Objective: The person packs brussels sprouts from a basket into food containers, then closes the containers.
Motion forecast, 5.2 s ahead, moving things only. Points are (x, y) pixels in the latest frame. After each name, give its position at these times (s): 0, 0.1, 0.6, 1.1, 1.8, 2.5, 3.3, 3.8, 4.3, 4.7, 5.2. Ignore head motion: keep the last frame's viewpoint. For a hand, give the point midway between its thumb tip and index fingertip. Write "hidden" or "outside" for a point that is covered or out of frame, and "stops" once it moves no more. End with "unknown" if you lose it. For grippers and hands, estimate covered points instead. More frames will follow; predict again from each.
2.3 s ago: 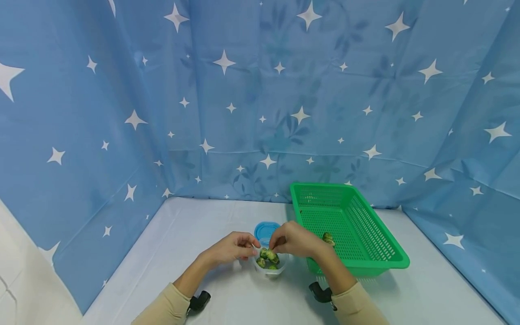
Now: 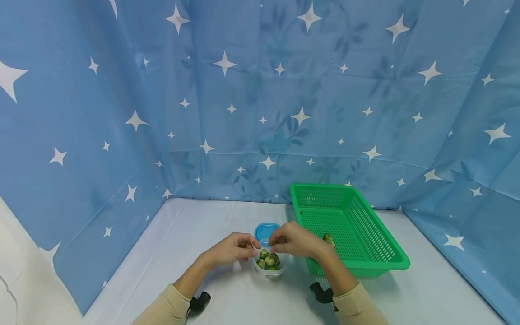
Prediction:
right hand: (273, 251) (273, 249) (279, 231) (288, 221) (294, 209) (308, 193) (322, 190) (323, 196) (322, 200) (323, 203) (323, 214)

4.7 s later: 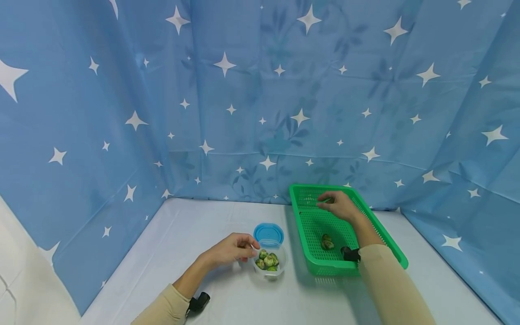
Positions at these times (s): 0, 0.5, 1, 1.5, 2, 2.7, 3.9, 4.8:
right hand: (322, 203) (322, 214) (324, 223) (328, 232) stops

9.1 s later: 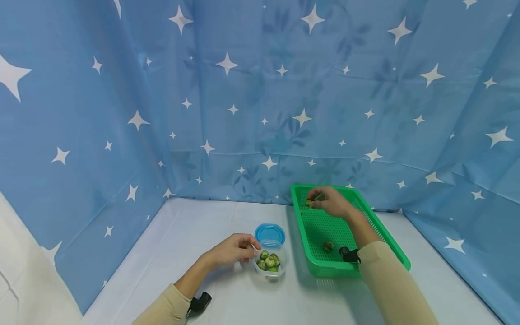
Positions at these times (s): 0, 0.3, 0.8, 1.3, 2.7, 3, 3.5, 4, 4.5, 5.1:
green brussels sprout: (309, 202) (305, 197) (299, 193) (300, 197) (286, 218) (283, 223) (281, 233) (279, 237) (276, 241) (275, 247)
right hand: (313, 203) (308, 197) (303, 194) (306, 200) (290, 220) (287, 226) (286, 235) (283, 239) (280, 244) (279, 250)

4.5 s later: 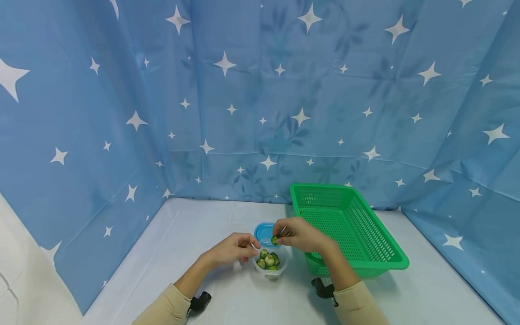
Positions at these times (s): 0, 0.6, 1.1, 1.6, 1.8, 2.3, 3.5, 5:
green brussels sprout: (275, 240) (274, 246) (276, 256) (277, 259) (277, 259) (279, 263) stops
right hand: (279, 242) (278, 249) (281, 258) (282, 260) (282, 261) (282, 260) (288, 223) (314, 197)

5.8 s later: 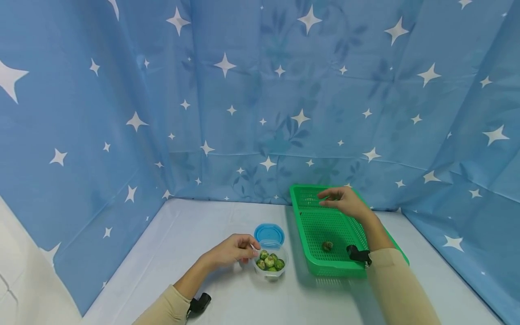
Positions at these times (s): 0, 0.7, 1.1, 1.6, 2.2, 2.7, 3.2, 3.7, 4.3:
right hand: (323, 201) (323, 215) (325, 222) (328, 233) (332, 242) (334, 244) (334, 245) stops

